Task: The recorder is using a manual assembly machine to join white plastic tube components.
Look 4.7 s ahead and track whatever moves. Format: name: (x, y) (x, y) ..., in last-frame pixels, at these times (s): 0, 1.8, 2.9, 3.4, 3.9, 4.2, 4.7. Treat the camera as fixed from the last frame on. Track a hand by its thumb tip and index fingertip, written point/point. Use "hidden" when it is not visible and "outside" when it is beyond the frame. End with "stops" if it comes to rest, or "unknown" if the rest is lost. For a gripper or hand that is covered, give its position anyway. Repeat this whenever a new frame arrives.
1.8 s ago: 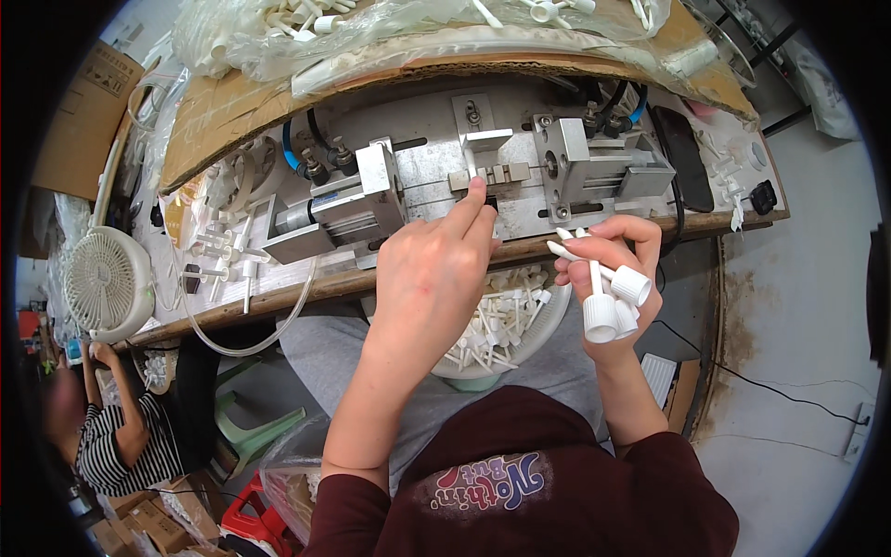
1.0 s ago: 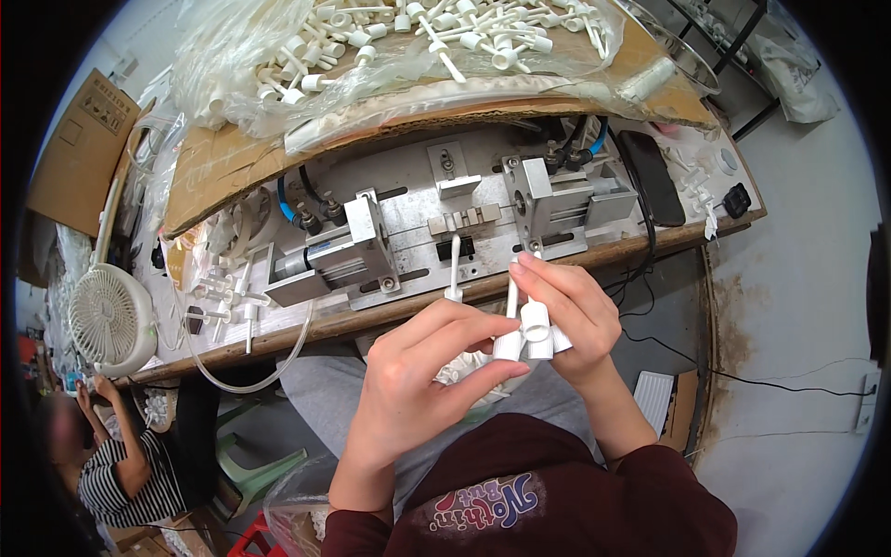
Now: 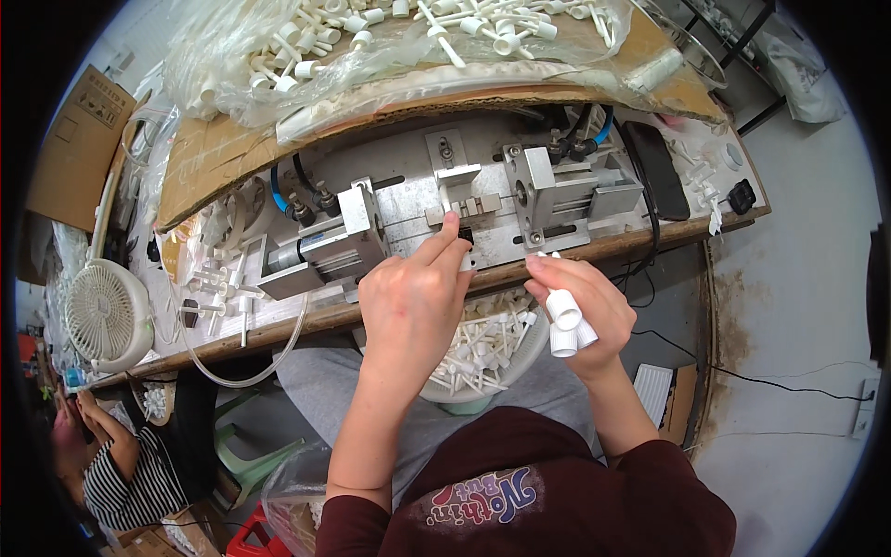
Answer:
white plastic tube with cap: hidden hidden (449, 210) (449, 210) (476, 337) (474, 373) hidden
white plastic tube with cap: hidden hidden (541, 297) (518, 268) (469, 247) (446, 212) (446, 206)
left hand: (465, 273)/(460, 250) (480, 294)/(477, 256) (461, 273)/(461, 248) (462, 271)/(460, 246) (475, 368)/(476, 340) (480, 388)/(483, 365) (489, 379)/(487, 340)
right hand: (526, 293)/(535, 265) (530, 290)/(542, 278) (511, 330)/(535, 268) (506, 309)/(518, 276) (483, 288)/(478, 261) (471, 273)/(471, 262) (470, 271)/(475, 263)

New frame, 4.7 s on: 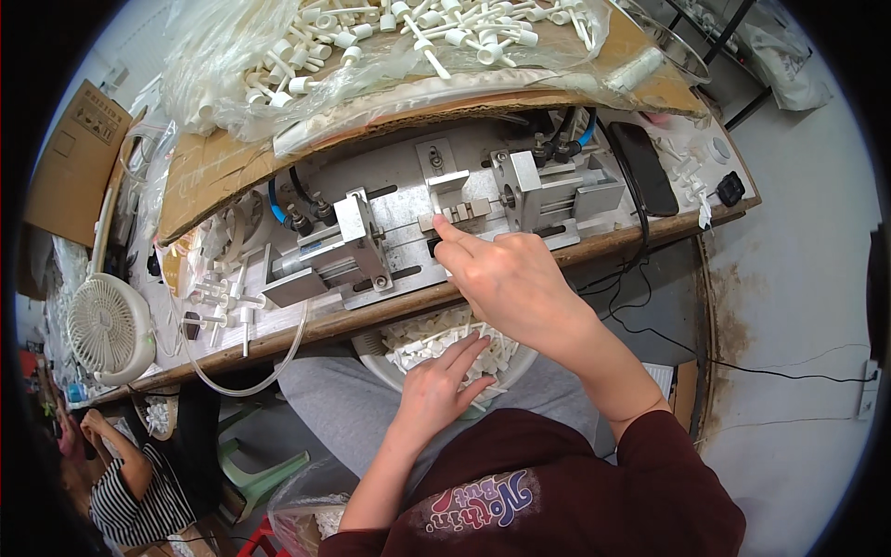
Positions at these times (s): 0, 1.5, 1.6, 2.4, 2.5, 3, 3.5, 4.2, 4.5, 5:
bunch of white plastic tubes: hidden (454, 20) (452, 22) (521, 11) (505, 57) (488, 282) (487, 34) (488, 43) (473, 39) (528, 3)
white plastic tube with cap: hidden hidden hidden hidden hidden (396, 320) (440, 270) (443, 222) (441, 217) (441, 213)
left hand: (488, 382)/(484, 343) (473, 399)/(477, 365) (473, 399)/(478, 365) (487, 394)/(489, 356) (475, 380)/(458, 327) (428, 328)/(413, 277) (462, 298)/(451, 263) (460, 281)/(456, 255) stops
right hand: (463, 275)/(469, 267) (461, 38)/(471, 29) (462, 37)/(471, 29) outside (432, 28)/(465, 65) (481, 310)/(480, 296) (452, 7)/outside (473, 59)/(466, 25) (465, 48)/(460, 21) (512, 15)/outside

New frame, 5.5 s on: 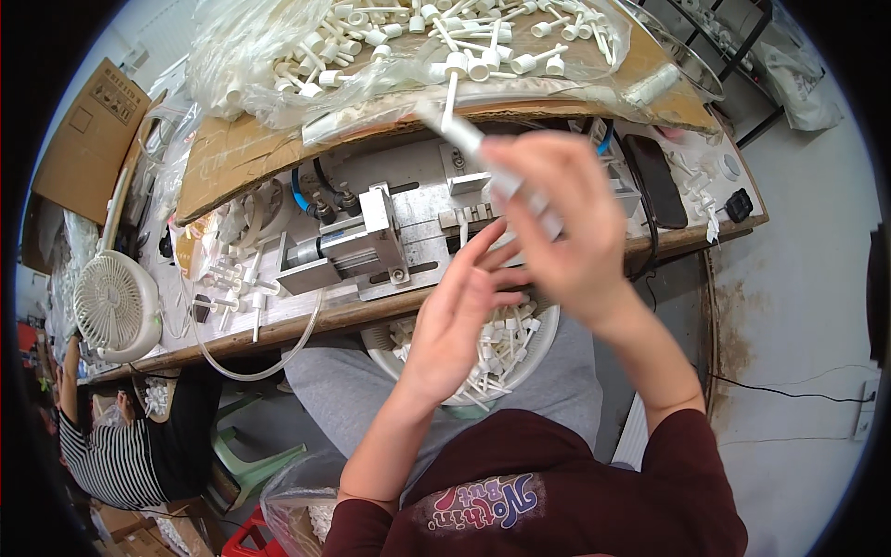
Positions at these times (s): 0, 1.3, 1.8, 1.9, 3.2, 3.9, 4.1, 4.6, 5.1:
bunch of white plastic tubes: (494, 170) (397, 313) (383, 310) (379, 313) hidden hidden hidden hidden hidden
white plastic tube with cap: hidden hidden hidden hidden (460, 214) (481, 320) hidden hidden hidden
white plastic tube with cap: hidden hidden hidden hidden (433, 280) (462, 225) (461, 214) (463, 215) hidden
left hand: (476, 265)/(502, 226) (382, 294)/(417, 327) (368, 295)/(397, 296) (363, 296)/(392, 287) (450, 320)/(430, 278) (474, 285)/(473, 259) (473, 273)/(472, 249) (487, 269)/(479, 238) (503, 81)/(478, 61)
right hand: (504, 193)/(493, 144) (474, 277)/(473, 255) (470, 273)/(468, 255) (473, 287)/(469, 267) (483, 272)/(484, 261) (492, 371)/(490, 349) (487, 382)/(485, 363) (485, 384)/(482, 362) (481, 406)/(487, 396)

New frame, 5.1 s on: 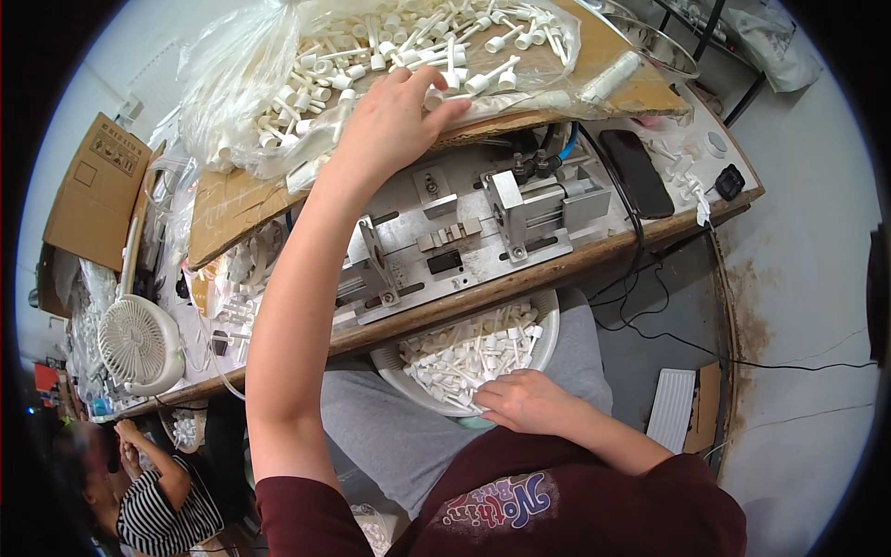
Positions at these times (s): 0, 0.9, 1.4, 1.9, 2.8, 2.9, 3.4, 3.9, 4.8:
bunch of white plastic tubes: (436, 97) (460, 285) (459, 312) (386, 331) (397, 341) (417, 346) hidden hidden hidden
white plastic tube with cap: hidden hidden (474, 307) (437, 253) (430, 261) (430, 261) hidden hidden hidden
white plastic tube with cap: hidden hidden hidden hidden hidden hidden (455, 262) (435, 236) (460, 315)
white plastic tube with cap: hidden hidden hidden hidden hidden hidden (419, 370) (373, 301) (427, 271)
left hand: (461, 104)/(437, 88) (446, 258)/(470, 245) (461, 310)/(474, 276) (389, 334)/(358, 283) (399, 339)/(374, 293) (427, 342)/(403, 294) (401, 342)/(407, 331) (362, 333)/(333, 280) (437, 309)/(432, 278)
right hand: (486, 415)/(491, 404) (473, 356)/(466, 335) (479, 350)/(477, 325) (472, 297)/(467, 283) (445, 343)/(428, 305) (443, 358)/(427, 321) (468, 295)/(467, 277) (465, 285)/(460, 274) (478, 79)/(503, 34)

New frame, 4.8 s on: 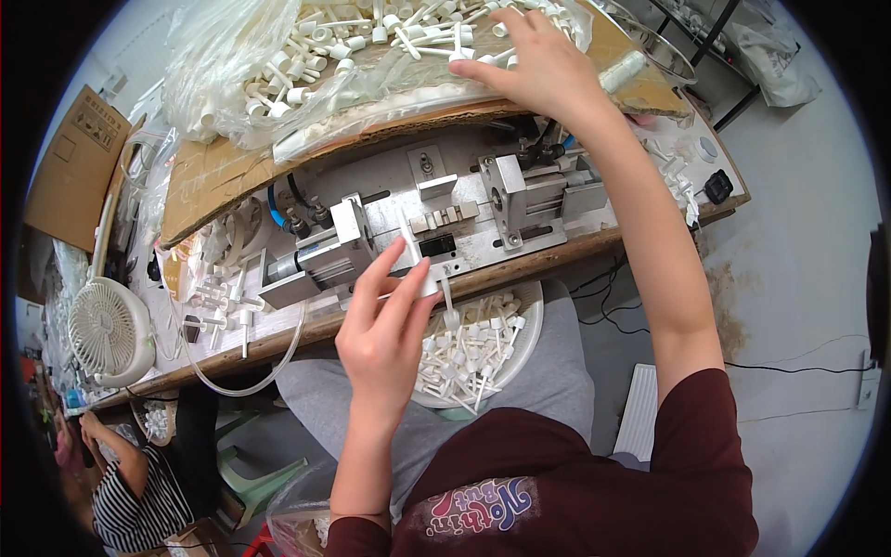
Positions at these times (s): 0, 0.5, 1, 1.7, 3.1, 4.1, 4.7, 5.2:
white plastic tube with cap: (416, 256) (432, 229) (429, 220) (438, 247) hidden hidden hidden hidden
bunch of white plastic tubes: hidden (456, 53) (462, 49) (520, 171) (534, 271) (534, 289) (538, 271) (466, 296)
left hand: (425, 297)/(421, 264) (445, 284)/(444, 258) (446, 278)/(442, 258) (451, 300)/(445, 272) (441, 278)/(442, 256) (448, 284)/(442, 256) (445, 279)/(441, 254) (419, 278)/(472, 253)
right hand: (480, 61)/(509, 19) (442, 67)/(457, 55) (444, 78)/(455, 45) (491, 187)/(494, 159) (506, 280)/(505, 246) (495, 299)/(500, 277) (506, 302)/(514, 261) (449, 343)/(443, 289)

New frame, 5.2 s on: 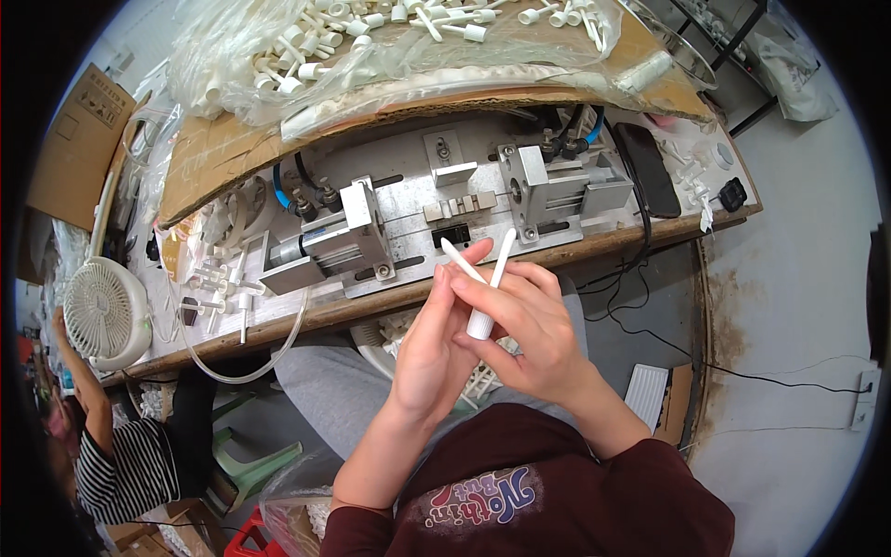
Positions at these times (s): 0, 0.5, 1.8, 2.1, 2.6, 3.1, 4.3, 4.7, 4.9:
white plastic tube with cap: hidden (491, 276) (448, 279) hidden hidden hidden hidden hidden hidden
white plastic tube with cap: hidden (469, 268) (426, 282) (450, 281) (444, 224) (445, 206) (469, 292) hidden hidden
bunch of white plastic tubes: hidden hidden hidden (413, 24) (433, 38) (441, 29) (473, 42) stops
left hand: (434, 268)/(489, 245) (454, 295)/(453, 252) (442, 335)/(430, 287) (464, 330)/(458, 289) (459, 286)/(456, 251) (455, 269)/(455, 246) (473, 357)/(471, 331) (463, 380)/(463, 362) (464, 373)/(461, 329)
right hand: (461, 337)/(460, 282) (483, 310)/(484, 273) (434, 51)/(457, 3) (431, 42)/(446, 8) (439, 61)/(441, 37) (441, 48)/(448, 33) (504, 6)/(498, 3) (543, 6)/(543, 5) (647, 95)/(641, 86)

